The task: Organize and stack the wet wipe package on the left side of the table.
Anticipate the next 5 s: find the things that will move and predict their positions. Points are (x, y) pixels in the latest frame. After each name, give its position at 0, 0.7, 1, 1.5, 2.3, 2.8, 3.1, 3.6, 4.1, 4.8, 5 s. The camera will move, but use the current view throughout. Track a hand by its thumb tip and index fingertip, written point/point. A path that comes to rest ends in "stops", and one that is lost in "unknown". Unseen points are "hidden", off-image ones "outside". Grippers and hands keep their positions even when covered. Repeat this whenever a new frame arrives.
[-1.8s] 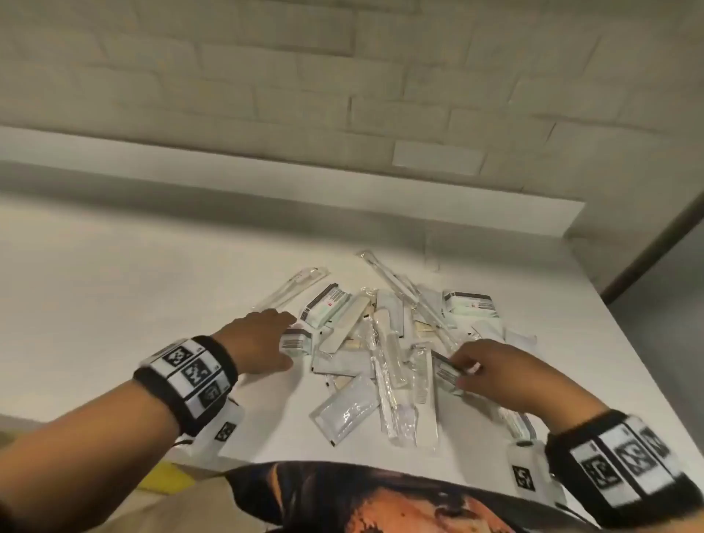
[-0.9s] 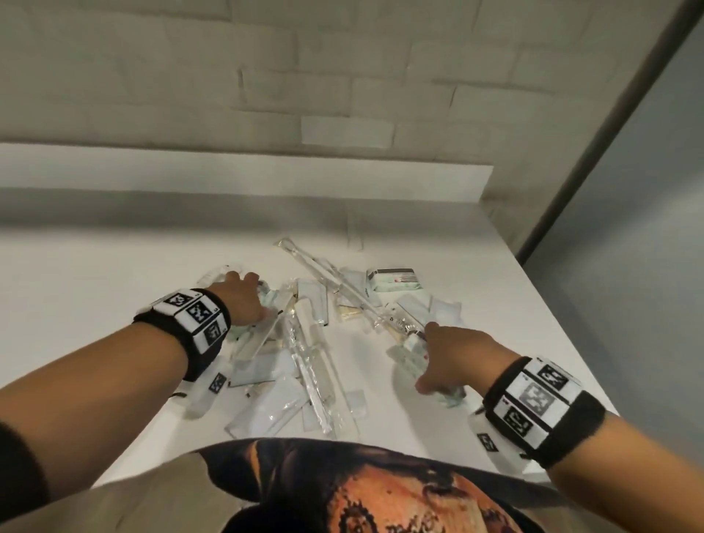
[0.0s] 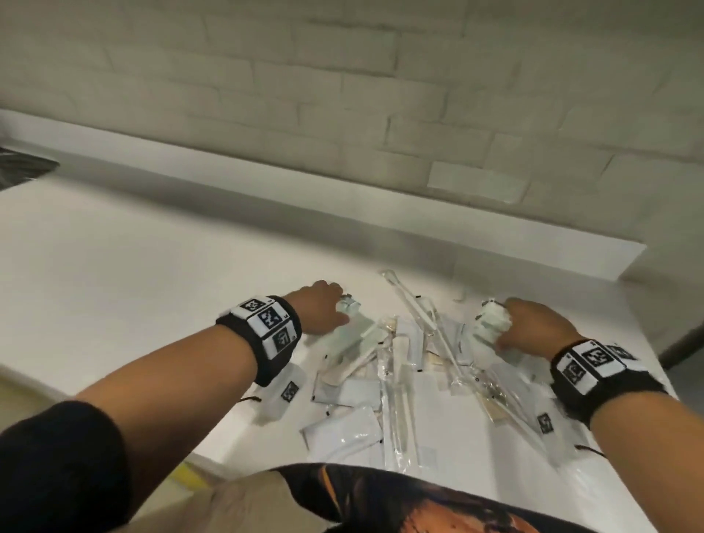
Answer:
teal and white wet wipe pack: hidden (258, 312) (184, 291) (172, 278) (192, 297) stops
teal and white wet wipe pack: (347, 306) (310, 329) (269, 317) (265, 321) (254, 295) (259, 299) (247, 299) (237, 298) stops
teal and white wet wipe pack: (489, 325) (330, 288) (300, 282) (302, 272) (302, 272) (308, 280) (310, 292) (279, 295) (277, 291) (283, 296) (277, 297)
teal and white wet wipe pack: (492, 319) (267, 267) (235, 263) (200, 245) (200, 245) (200, 245) (200, 245) (200, 245) (200, 245) (222, 256) (210, 256)
teal and white wet wipe pack: (493, 312) (334, 279) (304, 274) (308, 270) (308, 270) hidden hidden hidden hidden hidden hidden
left hand: (347, 315)/(339, 289) (302, 340)/(311, 298) (235, 326)/(253, 289) (232, 271)/(238, 277) (250, 309)/(252, 289) (268, 305)/(282, 292) (262, 295)/(266, 288) (261, 293)/(256, 290) (264, 284)/(265, 276) (276, 290)/(295, 282) (272, 287)/(285, 283)
right hand: (497, 345)/(502, 323) (334, 309)/(349, 283) (311, 300)/(323, 254) (270, 320)/(284, 320) (275, 310)/(283, 287) (322, 303)/(329, 263) (287, 263)/(293, 252) (271, 296)/(284, 280) (316, 257)/(308, 256) (318, 309)/(336, 305) (321, 291)/(330, 301)

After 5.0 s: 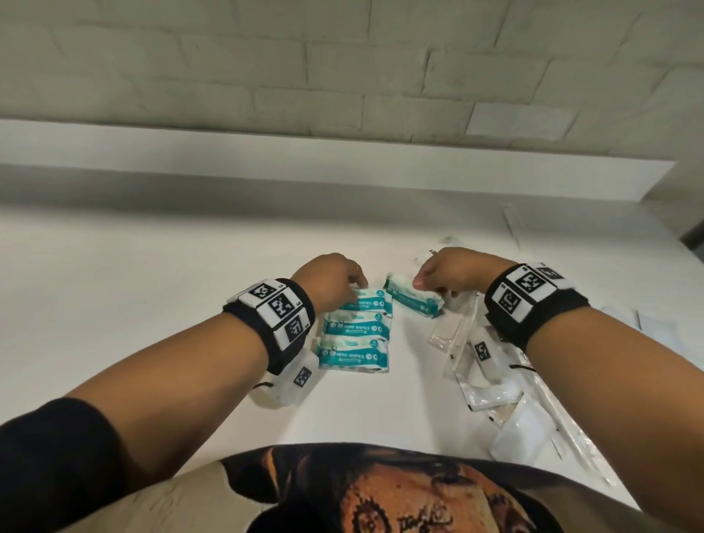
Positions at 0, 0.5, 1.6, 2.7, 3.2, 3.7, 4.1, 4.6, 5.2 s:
teal and white wet wipe pack: (353, 356) (353, 356) (353, 356) (353, 356) (369, 344) (376, 244) (374, 231) (360, 240) (360, 240)
teal and white wet wipe pack: (357, 326) (357, 326) (357, 326) (357, 326) (375, 322) (377, 232) (376, 218) (360, 221) (360, 221)
teal and white wet wipe pack: (370, 302) (366, 302) (366, 304) (366, 304) (380, 302) (365, 221) (362, 205) stops
teal and white wet wipe pack: (414, 296) (385, 258) (367, 280) (375, 278) (357, 272) (356, 199) (353, 184) (360, 186) (360, 186)
teal and white wet wipe pack: hidden hidden (413, 273) (363, 262) (357, 259) (360, 189) (357, 172) stops
left hand: (356, 292)/(364, 282) (352, 294)/(352, 278) (355, 292)/(362, 276) (360, 291)/(374, 279) (361, 364)/(381, 285) (363, 260)/(369, 226) (365, 242)/(373, 214) (340, 146)/(351, 174) (335, 147)/(358, 179)
right hand: (415, 282)/(422, 290) (397, 276)/(391, 247) (416, 265)/(419, 272) (386, 263)/(360, 252) (376, 261)/(358, 252) (375, 213)/(364, 204) (371, 200)/(364, 189) (392, 169)/(386, 186) (388, 163)/(380, 177)

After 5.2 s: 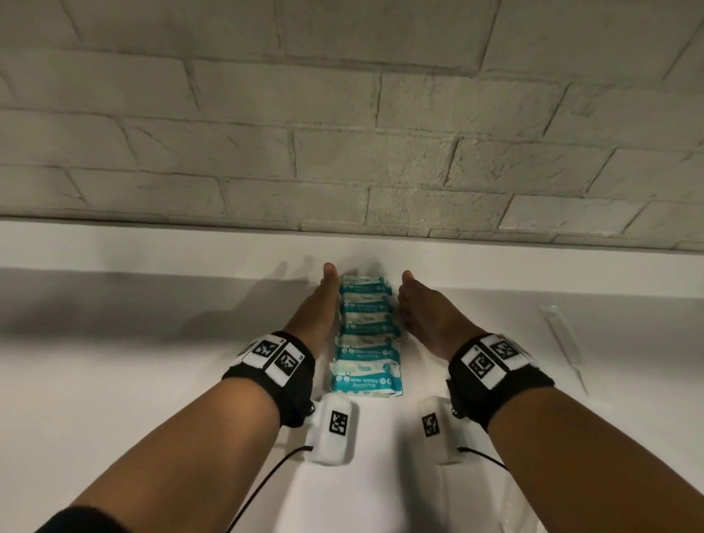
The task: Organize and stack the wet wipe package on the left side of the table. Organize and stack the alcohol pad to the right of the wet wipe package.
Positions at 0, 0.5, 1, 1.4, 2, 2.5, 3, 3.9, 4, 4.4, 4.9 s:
left hand: (333, 260)/(363, 293) (327, 287)/(372, 314) (321, 301)/(374, 323) (327, 304)/(375, 321) (365, 353)/(359, 332) outside outside outside/(602, 515) outside/(603, 506) outside/(580, 505) outside
right hand: (402, 274)/(393, 296) (409, 299)/(397, 315) (373, 407)/(370, 347) (377, 391)/(375, 320) (476, 427)/(459, 359) outside outside (642, 504)/(649, 477) (644, 457)/(667, 483) (660, 504)/outside outside

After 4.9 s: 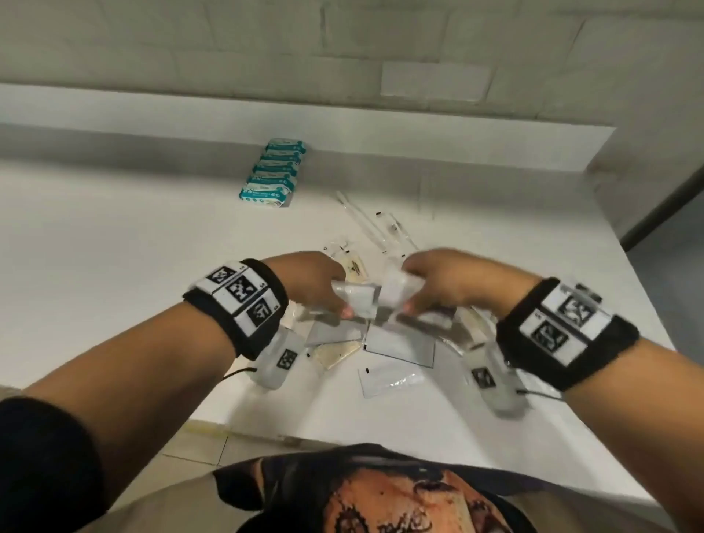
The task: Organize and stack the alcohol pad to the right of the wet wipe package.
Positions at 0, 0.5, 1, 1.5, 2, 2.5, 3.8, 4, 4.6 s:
bunch of white alcohol pad sachets: (380, 292) (365, 316) (365, 308) (395, 247) (420, 241) (355, 230) (319, 195) (300, 197) (376, 187)
left hand: (351, 314)/(336, 298) (339, 328)/(344, 290) (344, 324)/(353, 289) (405, 263)/(388, 259) (392, 257)/(397, 243) (360, 239)/(370, 216) (315, 205)/(324, 193) (315, 179)/(329, 185) (381, 202)/(382, 175)
right hand: (402, 310)/(402, 285) (409, 344)/(397, 316) (504, 327)/(503, 319) (499, 304)/(518, 308) (441, 224)/(441, 211) (358, 213)/(368, 210) (314, 204)/(320, 195) (343, 202)/(335, 172) (386, 186)/(398, 171)

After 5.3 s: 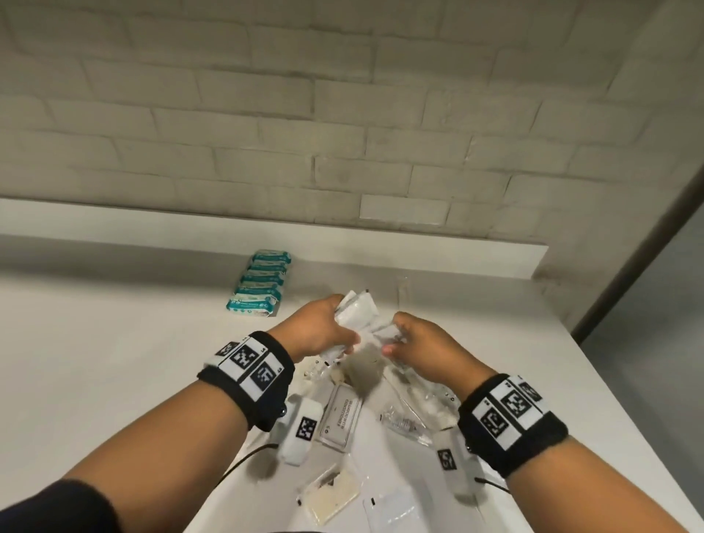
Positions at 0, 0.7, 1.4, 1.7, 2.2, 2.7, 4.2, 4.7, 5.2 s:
bunch of white alcohol pad sachets: (364, 319) (400, 369) (382, 332) (376, 328) (356, 310) (382, 314) (377, 302) (425, 311) (420, 310)
left hand: (358, 341)/(358, 312) (349, 411)/(338, 363) (358, 328)/(361, 315) (373, 322)/(374, 310) (364, 314)/(364, 303) (363, 308)/(377, 301) (364, 289)/(371, 285) (357, 312)/(366, 310) (364, 324)/(365, 309)
right hand: (381, 347)/(384, 339) (390, 371)/(394, 364) (398, 335)/(398, 316) (374, 332)/(371, 312) (391, 350)/(385, 328) (386, 317)/(403, 290) (387, 302)/(383, 290) (414, 292)/(422, 283) (414, 286)/(408, 282)

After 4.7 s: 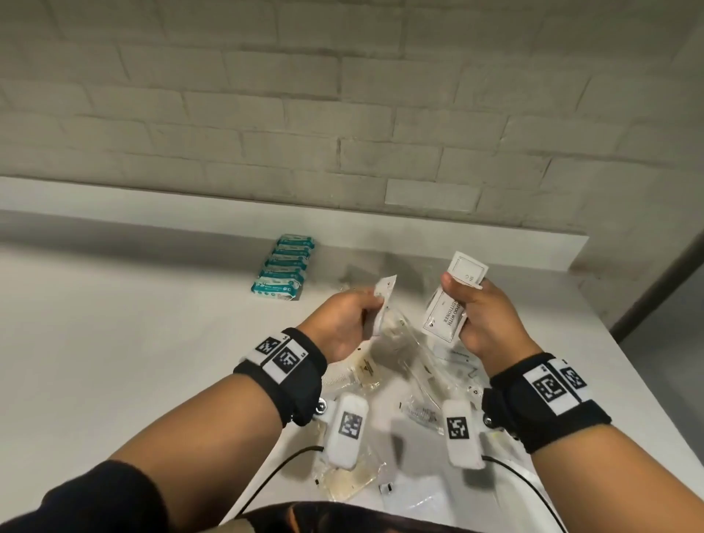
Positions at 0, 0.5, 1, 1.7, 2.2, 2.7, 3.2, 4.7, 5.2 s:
bunch of white alcohol pad sachets: (451, 299) (445, 298) (392, 302) (377, 307) (376, 316) (379, 310) (373, 291) (358, 247) (359, 251)
left hand: (379, 298)/(389, 296) (386, 310)/(387, 295) (400, 291)/(408, 282) (384, 265)/(404, 284) (385, 269)/(411, 287) (391, 295)/(404, 297) (373, 270)/(383, 276) (339, 240)/(340, 232) unknown
right hand: (440, 280)/(448, 271) (440, 273)/(434, 269) (393, 262)/(387, 273) (370, 366)/(378, 245) (370, 361)/(370, 241) (367, 363)/(377, 238) (380, 299)/(387, 300) (366, 251)/(362, 237) (380, 252)/(381, 252)

